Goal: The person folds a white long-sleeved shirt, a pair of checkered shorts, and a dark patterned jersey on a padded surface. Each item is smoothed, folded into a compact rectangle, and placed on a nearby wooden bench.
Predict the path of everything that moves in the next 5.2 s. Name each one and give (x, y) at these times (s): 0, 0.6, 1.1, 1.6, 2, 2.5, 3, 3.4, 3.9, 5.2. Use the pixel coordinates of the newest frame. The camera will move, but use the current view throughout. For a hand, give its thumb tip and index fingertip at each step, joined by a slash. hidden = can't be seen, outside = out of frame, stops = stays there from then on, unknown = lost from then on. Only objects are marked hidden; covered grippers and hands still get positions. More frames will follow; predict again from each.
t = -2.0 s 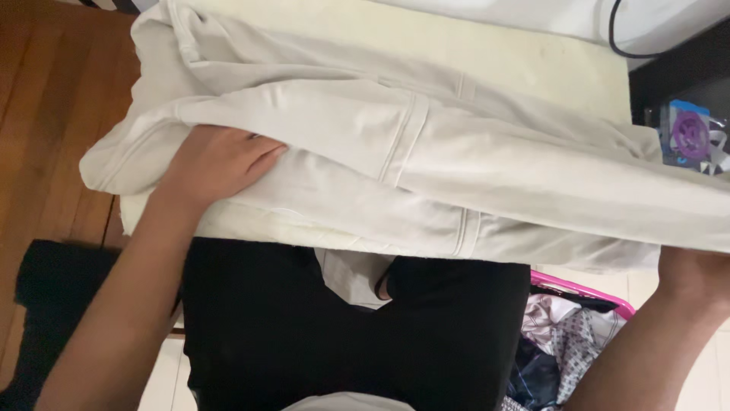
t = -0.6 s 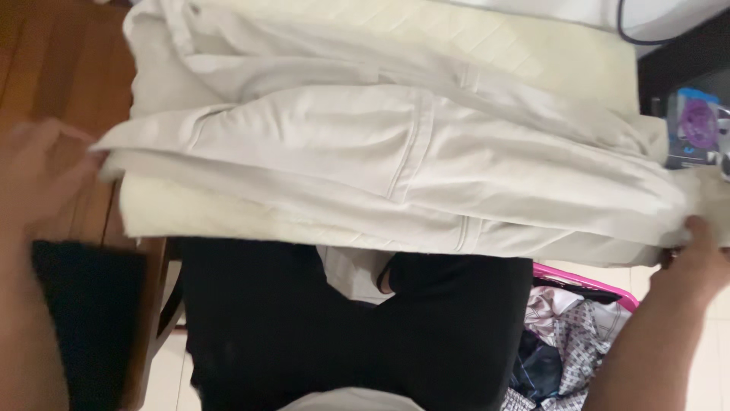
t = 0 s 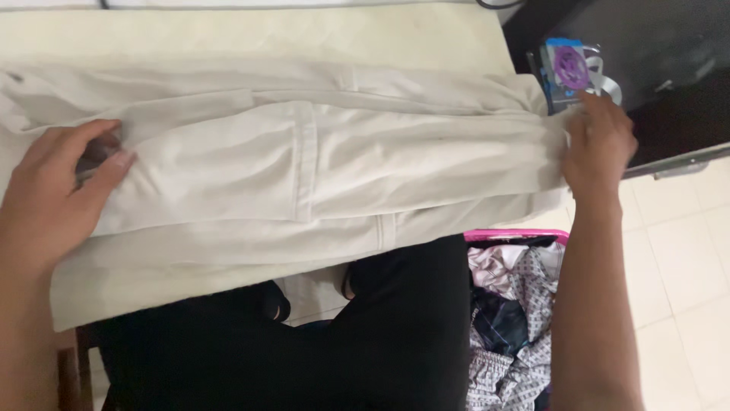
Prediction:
white long-sleeved shirt: (291, 160) (290, 163) (274, 170) (297, 141) (291, 138) (300, 139) (300, 139) (300, 139) (300, 139) (368, 143)
left hand: (121, 161)/(104, 130) (80, 122)/(64, 113) unknown
right hand: (578, 123)/(585, 97) (523, 95)/(537, 85) (506, 78)/(538, 63) (506, 107)/(508, 91) (496, 135)/(513, 102) (420, 143)/(442, 111) (484, 130)/(511, 106) (491, 136)/(526, 113) (538, 153)/(554, 140) (581, 135)/(577, 125)

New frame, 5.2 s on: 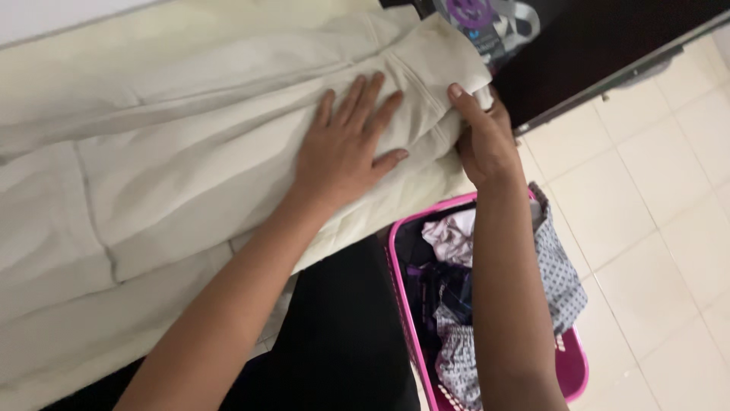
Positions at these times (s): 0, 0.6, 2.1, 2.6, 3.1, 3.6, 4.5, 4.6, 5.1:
white long-sleeved shirt: (194, 183) (128, 197) (43, 223) (15, 239) (27, 236) (43, 226) (13, 237) outside (27, 237)
left hand: (404, 156)/(394, 94) (299, 99)/(308, 96) (201, 133)/(248, 130) (172, 91)/(142, 80) (159, 62)/(133, 41) (145, 40)/(144, 43) (142, 23)/(134, 42) (147, 28)/(113, 22) (236, 136)/(226, 85)
right hand: (458, 87)/(462, 71) (330, 201)/(304, 158) (247, 217)/(214, 159) (246, 253)/(197, 245) (289, 223)/(275, 195) (320, 227)/(304, 223) (267, 276)/(262, 269) (268, 236)/(262, 236) (213, 151)/(206, 101)

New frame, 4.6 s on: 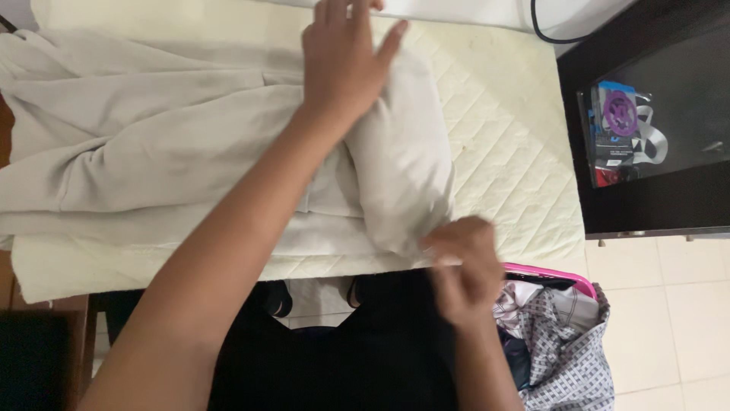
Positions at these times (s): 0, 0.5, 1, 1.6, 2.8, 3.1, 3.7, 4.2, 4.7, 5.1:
white long-sleeved shirt: (234, 143) (242, 145) (233, 148) (233, 145) (238, 138) (243, 148) (346, 168) (307, 160) (284, 168) (290, 157)
left hand: (406, 28)/(380, 12) (413, 138)/(429, 95) (421, 154)/(392, 97) (392, 153)/(374, 92) (401, 152)/(398, 97) (410, 168)/(403, 111) (494, 205)/(490, 155) (400, 135)/(386, 110) (378, 244)/(340, 206) (373, 225)/(358, 207)
right hand: (437, 240)/(430, 236) (411, 147)/(423, 104) (434, 161)/(460, 127) (395, 173)/(400, 129) (465, 222)/(457, 198) (444, 162)/(440, 145) (522, 204)/(569, 170) (425, 182)/(450, 123) (372, 172)/(387, 129) (372, 79)/(394, 54)

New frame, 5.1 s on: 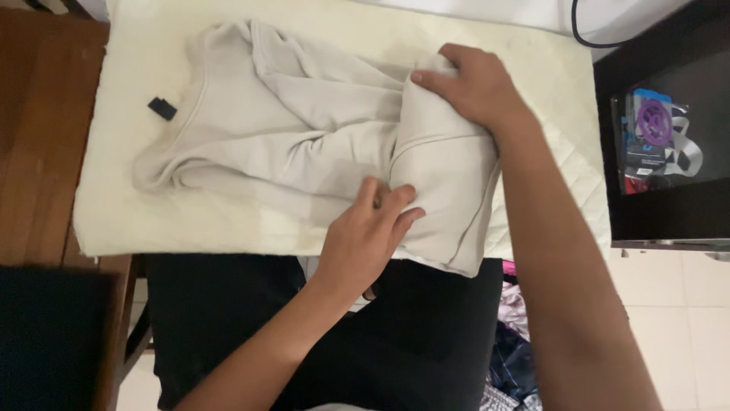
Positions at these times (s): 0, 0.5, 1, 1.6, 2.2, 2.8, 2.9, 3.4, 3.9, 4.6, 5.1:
white long-sleeved shirt: (336, 143) (342, 143) (346, 145) (358, 150) (372, 148) (355, 156) (358, 160) (300, 132) (273, 115) (268, 122) (245, 128)
left hand: (420, 215)/(407, 195) (412, 218)/(394, 217) (459, 166)/(476, 124) (520, 211)/(540, 176) (469, 69)/(445, 53) (439, 204)/(430, 140) (417, 206)/(411, 142) (286, 134)/(315, 109) (223, 140)/(210, 86) (271, 132)/(231, 60) (207, 177)/(153, 111)
right hand: (422, 73)/(443, 50) (445, 62)/(470, 42) (422, 212)/(458, 165) (397, 289)/(441, 242) (409, 292)/(442, 243) (501, 212)/(501, 187) (500, 211)/(502, 185) (372, 186)/(367, 140) (298, 160)/(296, 113) (248, 50)/(241, 20) (363, 45)/(364, 14)

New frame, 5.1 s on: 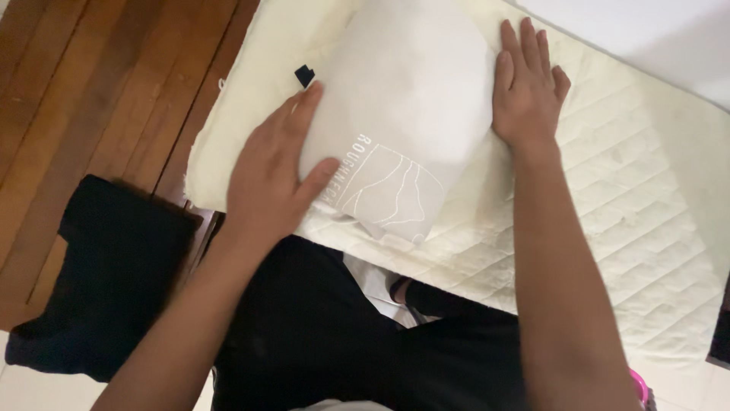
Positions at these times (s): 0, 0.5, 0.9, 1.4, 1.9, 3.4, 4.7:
white long-sleeved shirt: (394, 120) (394, 127) (518, 121) (532, 141) (463, 190) (479, 203) (484, 202)
left hand: (343, 157)/(317, 84) (353, 119)/(317, 120) (546, 247)/(533, 192) (453, 180)/(452, 120) (393, 160)/(382, 133) (396, 221)/(400, 163) (427, 123)/(410, 53)
right hand: (507, 58)/(512, 26) (407, 189)/(458, 111) (461, 235)/(496, 189) (619, 207)/(580, 177) (559, 223)/(531, 201) (606, 269)/(596, 267) (603, 194)/(637, 189)

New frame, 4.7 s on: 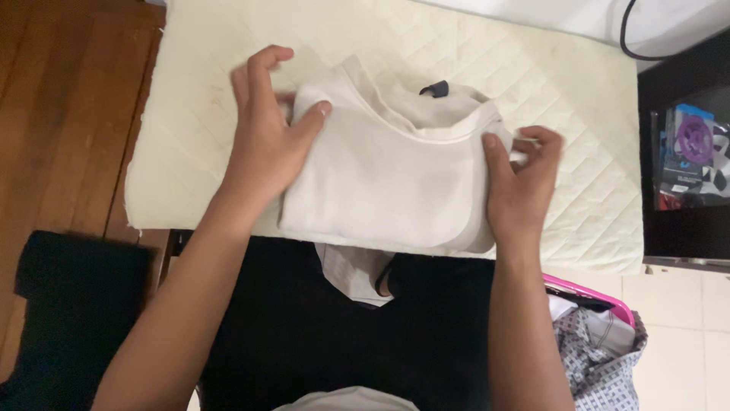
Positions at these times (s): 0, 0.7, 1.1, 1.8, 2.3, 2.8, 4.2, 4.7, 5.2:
white long-sleeved shirt: (394, 166) (394, 169) (408, 170) outside outside outside hidden hidden hidden
left hand: (322, 106)/(284, 47) (375, 173)/(366, 115) (351, 168)/(326, 133) outside outside outside (397, 216)/(391, 170) (409, 226)/(420, 193) outside/(575, 382)
right hand: (497, 135)/(526, 125) (441, 160)/(471, 113) (488, 167)/(480, 170) (35, 264)/(61, 239) outside outside (418, 209)/(440, 171) (516, 271)/(542, 246) (537, 410)/outside

